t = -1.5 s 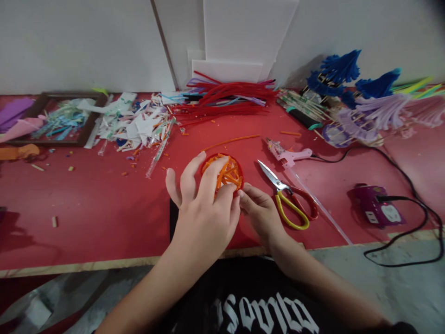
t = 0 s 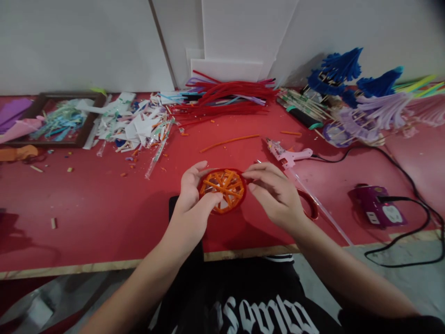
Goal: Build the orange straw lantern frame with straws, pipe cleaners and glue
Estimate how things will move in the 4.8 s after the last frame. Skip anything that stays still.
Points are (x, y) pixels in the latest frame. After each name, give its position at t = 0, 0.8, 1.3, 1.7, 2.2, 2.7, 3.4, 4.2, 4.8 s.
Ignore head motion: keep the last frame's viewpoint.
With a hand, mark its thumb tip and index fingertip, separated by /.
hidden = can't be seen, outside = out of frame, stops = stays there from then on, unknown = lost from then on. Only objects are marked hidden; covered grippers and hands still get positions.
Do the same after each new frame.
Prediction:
orange lantern frame with red rim: (222, 190) (229, 198) (234, 208) (234, 209) (234, 211) (236, 209) (238, 209) stops
left hand: (218, 194)/(206, 166) (213, 189)/(210, 183) (217, 198)/(215, 200) (217, 198)/(213, 201) (216, 200)/(213, 203) (218, 198)/(211, 201) (221, 198)/(215, 193) (221, 198)/(221, 193) (222, 199)/(222, 198)
right hand: (250, 183)/(240, 180) (238, 180)/(233, 181) (234, 185)/(232, 189) (233, 187)/(233, 191) (229, 186)/(231, 193) (230, 184)/(232, 187) (232, 184)/(229, 184) (234, 187)/(232, 190) (238, 191)/(242, 193)

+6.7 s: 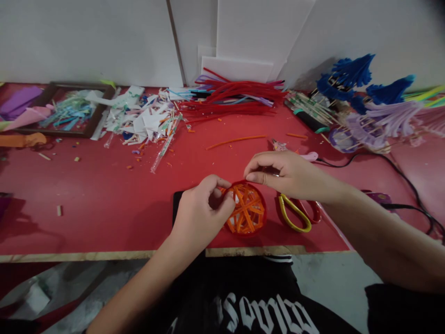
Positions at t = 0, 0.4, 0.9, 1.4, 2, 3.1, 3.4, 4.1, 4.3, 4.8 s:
orange lantern frame with red rim: (245, 208) (245, 209) (238, 204) (230, 181) (229, 183) (226, 181) (224, 182) (230, 176) stops
left hand: (227, 194)/(228, 191) (229, 194)/(229, 191) (229, 187)/(231, 181) (250, 175)/(232, 151) (235, 198)/(228, 168) (228, 200)/(233, 194) (228, 202)/(233, 195) (219, 199)/(224, 201) (222, 201)/(225, 202) (223, 199)/(225, 200)
right hand: (246, 176)/(245, 180) (248, 183)/(249, 187) (250, 187)/(252, 189) (251, 187)/(252, 193) (250, 201)/(251, 202) (252, 202)/(250, 198) (246, 195)/(242, 186) (242, 192)/(240, 187) (241, 193)/(238, 187) (237, 195)/(236, 190)

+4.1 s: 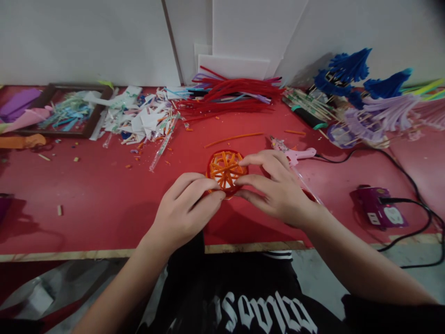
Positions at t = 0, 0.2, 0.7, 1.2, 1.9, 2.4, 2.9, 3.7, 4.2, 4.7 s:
orange lantern frame with red rim: (227, 173) (226, 173) (227, 173) (231, 174) (232, 174) (234, 173) (235, 163) (233, 174) stops
left hand: (216, 195)/(221, 197) (219, 198)/(222, 198) (220, 196)/(222, 196) (221, 195)/(224, 196) (221, 195)/(225, 197) (224, 191)/(225, 191) (228, 180)/(227, 177) (231, 192)/(228, 193) (229, 190)/(227, 192) (228, 190)/(227, 190)
right hand: (239, 188)/(237, 183) (238, 189)/(235, 183) (234, 192)/(233, 186) (235, 190)/(237, 190) (237, 193)/(234, 191) (237, 186)/(237, 185) (238, 176)/(240, 174) (239, 188)/(241, 185) stops

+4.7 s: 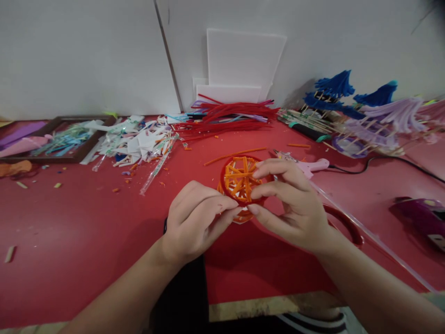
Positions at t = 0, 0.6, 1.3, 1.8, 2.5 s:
left hand: (237, 208)/(236, 208) (237, 208)/(234, 212) (237, 208)/(236, 215) (239, 215)/(237, 224) (240, 214)/(238, 221)

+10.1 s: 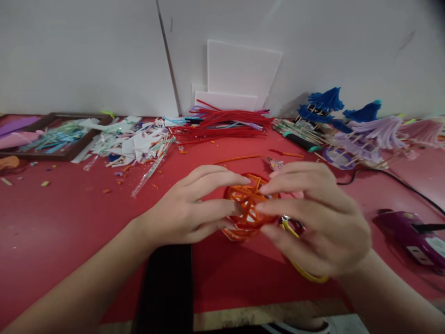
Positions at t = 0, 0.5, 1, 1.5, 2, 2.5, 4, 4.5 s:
left hand: (232, 219)/(238, 214) (237, 227)/(240, 218) (234, 221)/(239, 217) (238, 222)/(243, 217) (239, 219)/(241, 217) (241, 221)/(243, 218) (239, 218)/(241, 220) (235, 219)/(242, 219)
right hand: (265, 221)/(261, 217) (254, 219)/(250, 217) (249, 221)/(249, 220) (250, 219)/(250, 220) (249, 223)/(250, 216) (252, 220)/(251, 219) (270, 214)/(256, 216) (263, 223)/(255, 225)

